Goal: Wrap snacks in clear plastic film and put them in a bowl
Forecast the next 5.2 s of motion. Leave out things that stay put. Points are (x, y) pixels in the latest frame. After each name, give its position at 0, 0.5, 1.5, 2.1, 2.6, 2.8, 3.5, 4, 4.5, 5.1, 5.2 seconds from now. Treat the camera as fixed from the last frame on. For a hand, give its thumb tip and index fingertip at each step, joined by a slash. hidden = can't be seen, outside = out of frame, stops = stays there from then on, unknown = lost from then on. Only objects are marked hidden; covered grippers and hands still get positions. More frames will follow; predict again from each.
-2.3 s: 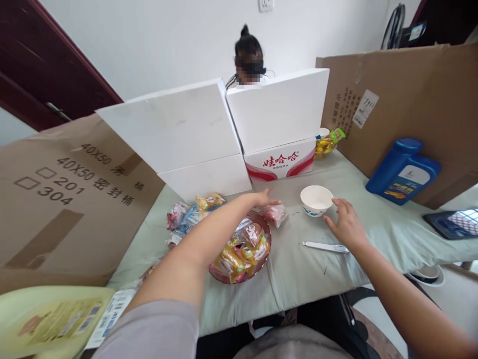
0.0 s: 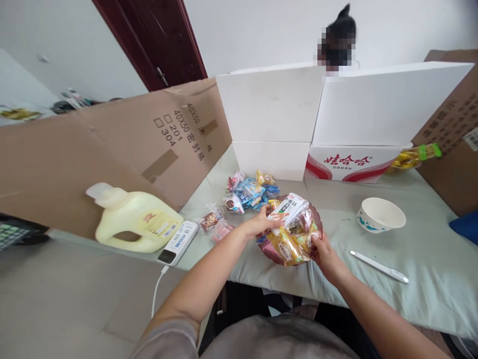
pink translucent plastic bowl: (291, 231) (235, 199) (229, 194) (244, 187) (244, 191) (244, 191) (295, 192) (316, 195) (312, 192) stops
bunch of assorted wrapped snacks: (289, 228) (227, 198) (229, 218) (237, 209) (243, 223) (242, 223) (235, 199) (238, 202) stops
left hand: (287, 223)/(276, 205) (217, 193)/(207, 183) (236, 202)/(226, 185) (242, 204)/(234, 194) (254, 207)/(262, 195) (258, 204)/(266, 190) (269, 198)/(271, 196) (277, 198)/(278, 192) (284, 181)/(280, 176) (278, 203)/(277, 194) (275, 202)/(274, 193)
right hand: (313, 236)/(309, 221) (236, 185)/(253, 172) (208, 186)/(223, 169) (222, 178)/(234, 162) (226, 185)/(237, 167) (228, 188)/(238, 169) (298, 176)/(308, 166) (343, 195)/(333, 202) (350, 224)/(347, 223) (326, 254)/(319, 252) (325, 254)/(318, 252)

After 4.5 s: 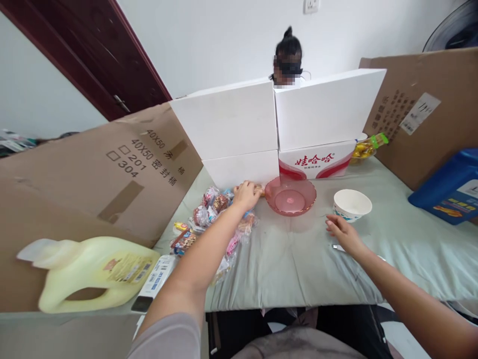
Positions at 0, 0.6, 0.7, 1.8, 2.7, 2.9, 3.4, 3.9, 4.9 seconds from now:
yellow snack packet with white label: (260, 191) (260, 191) (260, 191) (265, 171) (312, 245) (310, 241) (311, 247) (294, 232) (297, 192)
clear plastic film sheet: hidden hidden hidden (266, 171) (300, 244) (306, 241) (306, 254) (304, 256) (311, 265)
left hand: (259, 191)/(256, 187) (259, 214)/(256, 205) (256, 214)/(254, 205) (263, 176)/(265, 171) (279, 241)/(277, 234) (302, 249)/(303, 246) (319, 286)/(325, 280) (315, 287)/(311, 293) (280, 292)/(282, 296)
right hand: (327, 221)/(325, 219) (309, 256)/(304, 255) (308, 257)/(303, 256) (361, 257)/(352, 249) (373, 249)/(365, 241) (321, 249)/(320, 234) (333, 272)/(325, 270) (307, 239)/(299, 221) (351, 299)/(338, 296)

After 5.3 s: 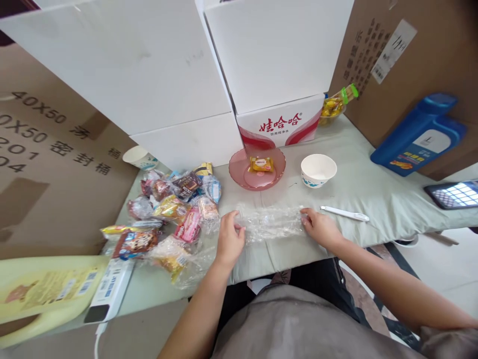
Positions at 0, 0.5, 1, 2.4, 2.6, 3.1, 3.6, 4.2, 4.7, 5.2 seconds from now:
clear plastic film sheet: (272, 223) (266, 225) (275, 229) (289, 243) (290, 243) (271, 226) (274, 220) (274, 231) (277, 226) (309, 167)
left hand: (241, 229)/(239, 215) (273, 253)/(272, 232) (240, 250)/(246, 250) (300, 271)/(302, 254) (296, 280)/(302, 260) (271, 247)/(272, 235) (273, 233)/(276, 232) (265, 229)/(267, 217) (271, 232)/(271, 224) (272, 234)/(274, 229)
right hand: (305, 219)/(301, 214) (290, 236)/(285, 214) (313, 233)/(307, 233) (323, 267)/(313, 263) (317, 264)/(310, 265) (270, 215)/(265, 208) (285, 238)/(280, 225) (274, 225)/(268, 222) (281, 220)/(276, 216) (311, 166)/(310, 164)

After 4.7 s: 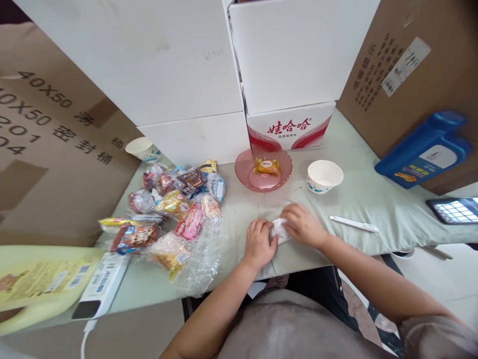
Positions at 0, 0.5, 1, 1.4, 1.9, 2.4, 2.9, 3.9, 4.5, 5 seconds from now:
clear plastic film sheet: (280, 229) (316, 172) hidden hidden hidden hidden hidden hidden hidden hidden
golden yellow snack packet: (172, 254) (172, 254) (172, 257) (172, 258) (167, 257) (267, 241) (269, 242) (277, 240) (278, 241) (230, 209)
clear plastic film sheet: (193, 261) (193, 261) (193, 261) (187, 264) (175, 259) (267, 240) (270, 242) (276, 227) (278, 243) (265, 236)
white utility knife: (354, 223) (354, 223) (354, 223) (354, 223) (354, 223) (313, 223) (328, 225) (348, 218) stops
left hand: (273, 235)/(274, 226) (275, 237)/(277, 232) (180, 260)/(199, 234) (183, 267)/(188, 264) (163, 251)/(151, 243) (254, 232)/(253, 233) (254, 246)/(259, 236) (261, 249)/(264, 241) (274, 245)/(274, 234) (232, 217)/(226, 210)
right hand: (284, 223)/(279, 219) (318, 171)/(316, 170) (320, 188)/(318, 186) (344, 225)/(342, 221) (345, 232)/(343, 224) (314, 230)/(304, 222) (328, 227)/(320, 222) (295, 242)/(287, 233) (291, 252)/(282, 251) (284, 250)/(281, 221)

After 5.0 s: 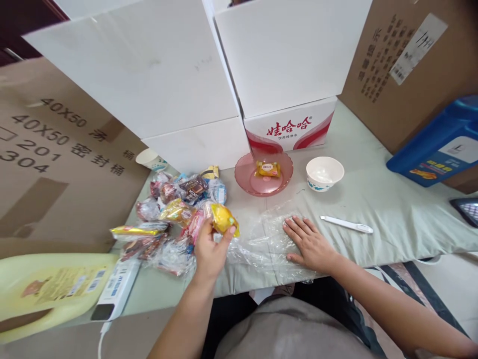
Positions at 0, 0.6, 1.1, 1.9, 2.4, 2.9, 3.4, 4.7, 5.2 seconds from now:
golden yellow snack packet: (223, 219) (260, 186) stops
clear plastic film sheet: (267, 242) (277, 245) (276, 244) (277, 233) (280, 236) (280, 237) (278, 228) (280, 240) (287, 237)
left hand: (230, 225)/(225, 217) (259, 236)/(251, 224) (239, 271)/(245, 265) (239, 243)/(235, 224) (271, 250)/(267, 226) (240, 258)/(245, 259) (253, 231)/(254, 220) (274, 263)/(273, 239) (279, 237)/(281, 236)
right hand: (288, 257)/(284, 227) (300, 258)/(297, 231) (330, 275)/(313, 269) (324, 231)/(324, 216) (294, 246)/(293, 219) (325, 252)/(319, 250) (299, 222)/(299, 211) (281, 227)/(275, 215) (296, 215)/(291, 204)

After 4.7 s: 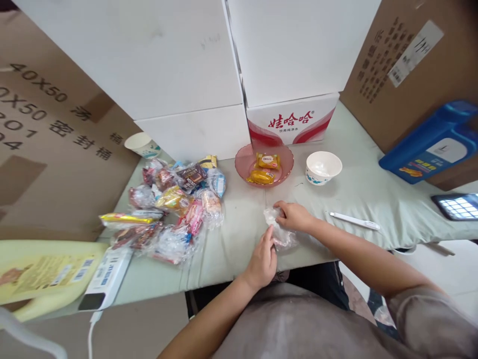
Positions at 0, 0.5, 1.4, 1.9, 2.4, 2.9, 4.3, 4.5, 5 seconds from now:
clear plastic film sheet: (279, 229) (285, 227) (280, 229) (284, 222) (317, 171) hidden hidden hidden hidden
orange and white snack in clear film: (212, 204) (212, 204) (212, 204) (212, 204) (212, 204) (212, 204) (258, 236) (257, 236) (255, 233)
left hand: (273, 251)/(273, 228) (278, 227)/(280, 226) (270, 228)/(281, 215) (277, 228)/(277, 221) (275, 230)/(277, 221) (268, 225)/(272, 221) (261, 253)/(264, 234) (271, 272)/(261, 236) (239, 235)/(235, 227)
right hand: (279, 218)/(274, 206) (295, 206)/(290, 196) (283, 224)/(282, 223) (294, 208)/(290, 203) (318, 176)/(309, 172) (314, 171)/(311, 169) (323, 235)/(317, 232) (320, 240)/(313, 236) (268, 245)/(266, 235)

